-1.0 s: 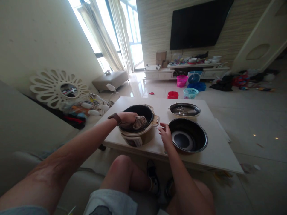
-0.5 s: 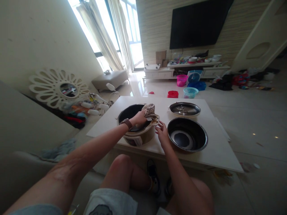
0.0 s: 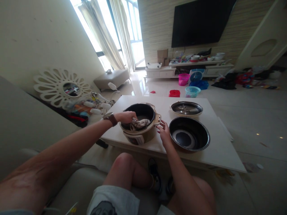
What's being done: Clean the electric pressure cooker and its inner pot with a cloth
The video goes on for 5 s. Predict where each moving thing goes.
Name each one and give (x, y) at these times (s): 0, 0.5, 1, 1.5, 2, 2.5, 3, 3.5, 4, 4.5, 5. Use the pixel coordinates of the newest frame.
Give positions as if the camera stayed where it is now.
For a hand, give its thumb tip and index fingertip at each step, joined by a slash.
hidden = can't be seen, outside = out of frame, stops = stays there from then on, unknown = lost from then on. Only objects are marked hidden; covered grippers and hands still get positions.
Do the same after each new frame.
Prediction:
brown patterned cloth: (141, 124) (144, 122) (126, 121) (127, 122) (133, 124) (144, 108) (135, 115) (145, 117) (138, 125) (144, 111) (142, 113)
left hand: (130, 120)/(136, 122) (140, 122)/(145, 123) (118, 118)/(126, 122) (122, 123)/(131, 121) (126, 120)/(135, 119) (138, 109)/(144, 109) (133, 115)/(134, 117) (148, 118)/(149, 117) (136, 126)/(137, 128) (146, 119)/(146, 122) unknown
right hand: (158, 126)/(159, 120) (157, 125)/(159, 121) (157, 126)/(158, 122) (157, 126)/(157, 123) (157, 126)/(156, 124) stops

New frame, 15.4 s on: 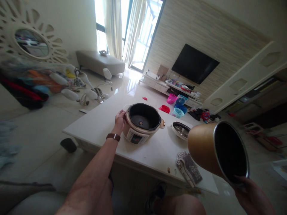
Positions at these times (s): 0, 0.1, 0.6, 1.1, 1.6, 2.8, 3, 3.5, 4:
electric pressure cooker body: (142, 124) (142, 124) (143, 127) (144, 132) (145, 131) (148, 131) (152, 134) (156, 138) (156, 137)
copper and black inner pot: hidden (215, 148) (176, 115) (151, 115) (149, 119) (162, 130) stops
pressure cooker lid: (180, 130) (180, 130) (180, 130) (180, 130) (180, 130) (180, 130) (180, 130) (180, 130) (188, 134)
left hand: (126, 111)/(123, 111) (125, 112)/(124, 113) (126, 115)/(123, 113) (125, 114)/(127, 112) (127, 113)/(128, 112) (132, 115)/(129, 114) (137, 117)/(135, 116) (141, 120)/(139, 117) (141, 119)/(140, 117)

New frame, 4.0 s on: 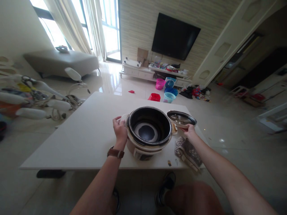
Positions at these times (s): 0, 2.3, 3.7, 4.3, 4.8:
electric pressure cooker body: (148, 134) (146, 140) stops
pressure cooker lid: (182, 119) hidden (147, 127) stops
left hand: (122, 120)/(121, 118) (118, 130)/(123, 128) (125, 123)/(123, 116) stops
right hand: (188, 126)/(190, 125) (238, 103)/(223, 107) (145, 113)/(149, 110) (145, 113)/(150, 111) (146, 116)/(147, 113)

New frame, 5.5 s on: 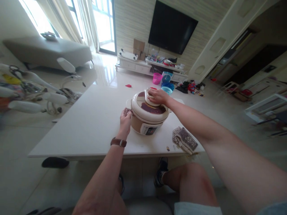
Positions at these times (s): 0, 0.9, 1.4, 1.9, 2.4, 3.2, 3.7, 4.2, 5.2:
electric pressure cooker body: (147, 119) (149, 114) stops
pressure cooker lid: (150, 106) (153, 99) stops
left hand: (132, 112)/(128, 106) (139, 116)/(135, 109) (141, 116)/(136, 106) unknown
right hand: (148, 98)/(148, 95) (159, 124)/(159, 118) (157, 120)/(159, 114) (155, 123)/(159, 115) stops

